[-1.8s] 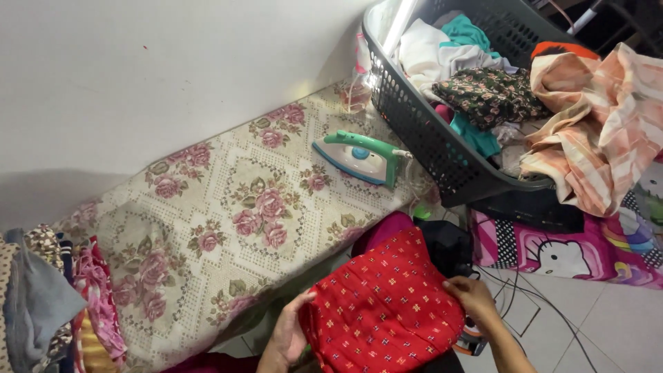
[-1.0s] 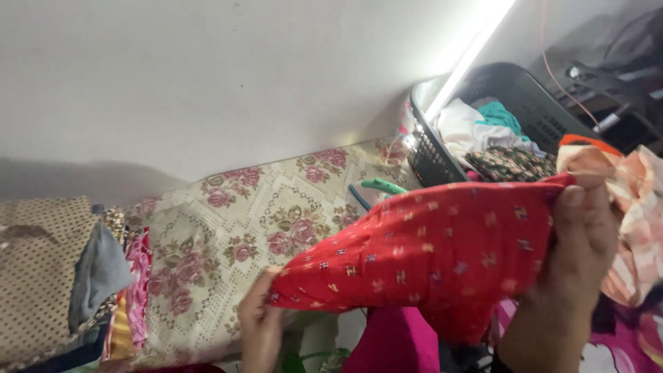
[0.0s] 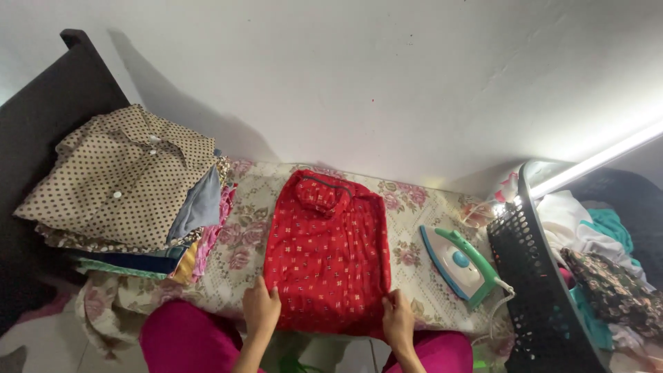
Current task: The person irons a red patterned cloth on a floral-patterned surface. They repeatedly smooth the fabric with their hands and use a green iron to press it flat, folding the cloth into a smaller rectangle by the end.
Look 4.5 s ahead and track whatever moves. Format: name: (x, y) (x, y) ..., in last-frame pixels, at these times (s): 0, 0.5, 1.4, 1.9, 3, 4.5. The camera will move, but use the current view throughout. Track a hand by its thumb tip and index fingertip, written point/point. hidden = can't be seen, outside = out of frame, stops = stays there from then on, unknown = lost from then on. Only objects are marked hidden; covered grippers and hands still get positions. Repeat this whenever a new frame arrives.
red patterned garment: (328, 257) (335, 287) (363, 294) (380, 242) (450, 194) (414, 176)
left hand: (272, 291)/(266, 287) (291, 257)/(281, 252) (442, 236)/(425, 220) (394, 99)/(397, 115) (312, 35)/(335, 48) outside
right hand: (387, 301)/(391, 303) (404, 348)/(407, 341) (419, 226)/(411, 227) (456, 242)/(454, 238) (633, 127)/(631, 123) (653, 112)/(653, 110)

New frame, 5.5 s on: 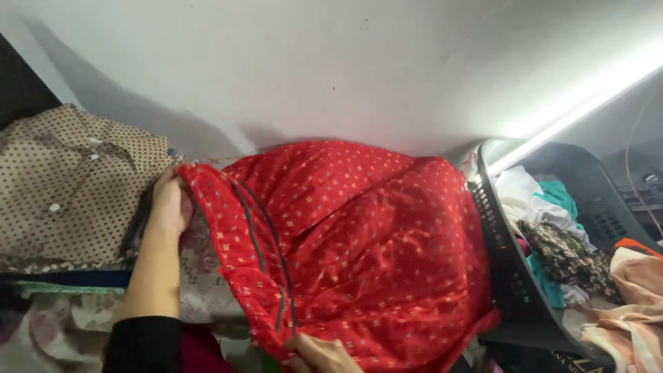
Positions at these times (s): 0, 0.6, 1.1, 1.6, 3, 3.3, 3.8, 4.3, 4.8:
red patterned garment: (357, 254) (340, 251) (337, 251) (318, 261) (291, 262) (283, 262) (288, 273) (287, 271) (289, 264)
green and white iron: (439, 253) (439, 253) (439, 253) (439, 253) (342, 233) (333, 231) (277, 239) (292, 247) (385, 255)
left hand: (191, 180)/(187, 167) (217, 277)/(193, 281) (209, 277)/(208, 283) (211, 290)/(193, 296) (174, 282)/(176, 279) (173, 283)/(176, 281) (175, 280)/(176, 280) stops
right hand: (290, 356)/(287, 351) (449, 310)/(477, 319) unknown

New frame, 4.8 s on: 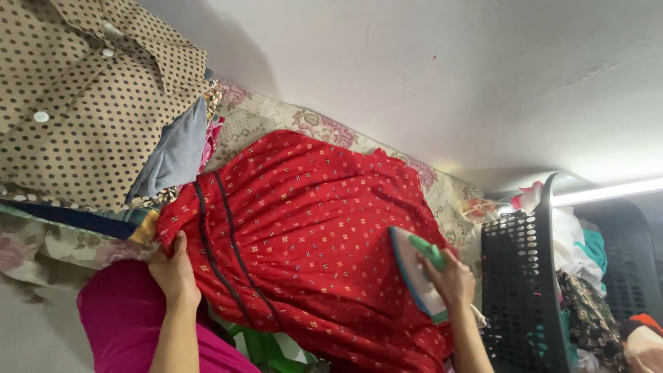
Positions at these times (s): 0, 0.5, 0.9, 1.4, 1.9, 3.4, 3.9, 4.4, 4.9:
green and white iron: (422, 271) (350, 244) (291, 211) (422, 245) (382, 242) (333, 220) (180, 157) (381, 183) (347, 237)
right hand: (420, 259)/(434, 257) (359, 225)/(378, 218) (304, 192)/(326, 192) (423, 226)/(443, 228) (385, 228)/(404, 228) (347, 235)/(366, 229) (262, 218)/(285, 204) (385, 174)/(405, 179) (337, 254)/(359, 252)

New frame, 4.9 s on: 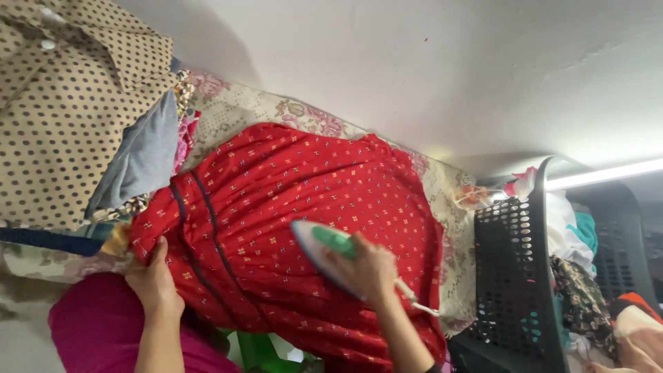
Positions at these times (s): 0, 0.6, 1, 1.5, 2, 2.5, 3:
green and white iron: (334, 256) (423, 249) (411, 258) (392, 231) (361, 236) (354, 229) (348, 236)
right hand: (328, 252)/(351, 247) (423, 229)/(442, 238) (409, 249)/(430, 254) (422, 207)/(414, 227) (388, 213)/(392, 236) (383, 205)/(382, 230) (369, 214)/(374, 236)

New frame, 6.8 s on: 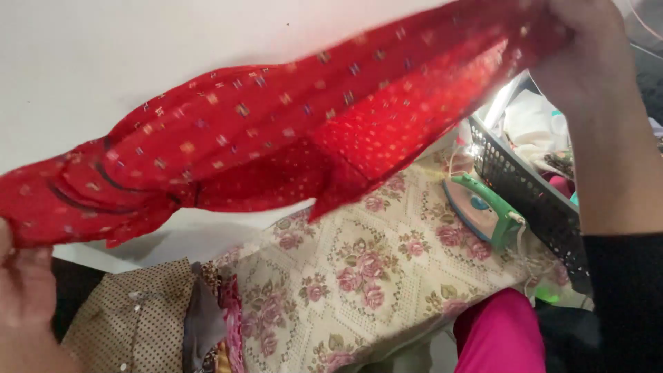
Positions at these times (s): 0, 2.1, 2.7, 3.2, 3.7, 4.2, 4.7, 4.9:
red patterned garment: (295, 135) (388, 319) (357, 298) (346, 317) (347, 308) (351, 307) (349, 315) (348, 316)
green and white iron: (481, 210) (481, 210) (481, 210) (481, 210) (469, 207) (443, 222) (368, 263) (367, 263)
left hand: (17, 226)/(14, 205) (272, 369)/outside (250, 370)/(248, 371) (243, 372)/outside (242, 366)/(242, 372) (248, 362)/(253, 370) (252, 361)/(243, 367) (256, 360)/(248, 366)

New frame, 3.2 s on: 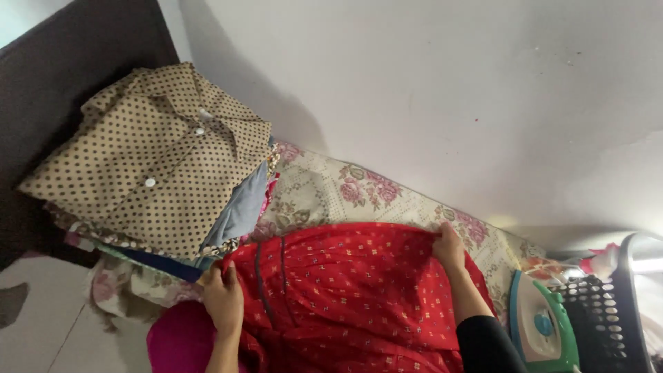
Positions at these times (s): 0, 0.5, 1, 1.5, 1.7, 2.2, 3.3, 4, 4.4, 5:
red patterned garment: (357, 300) (373, 298) (373, 299) (366, 304) (364, 304) (359, 297) (369, 297) (363, 289) (362, 291) (360, 297)
green and white iron: (543, 325) (537, 312) (521, 311) (429, 281) (428, 281) (411, 291) (481, 273) (417, 300) (413, 293) (413, 293)
left hand: (231, 264)/(228, 267) (239, 260)/(227, 260) (242, 258)/(238, 267) (244, 259)/(232, 257) (248, 261)/(236, 260) (246, 258)/(239, 266) (236, 251)/(237, 267) (242, 250)/(241, 257) (243, 249)/(243, 258) (243, 248)/(244, 263)
right hand: (443, 241)/(442, 232) (534, 305)/(573, 312) (518, 295)/(538, 293) (423, 264)/(449, 270) (422, 263)/(448, 272) (411, 284)/(426, 267) (472, 248)/(496, 260) (415, 291)/(436, 286) (407, 281)/(433, 283) (405, 284)/(421, 296)

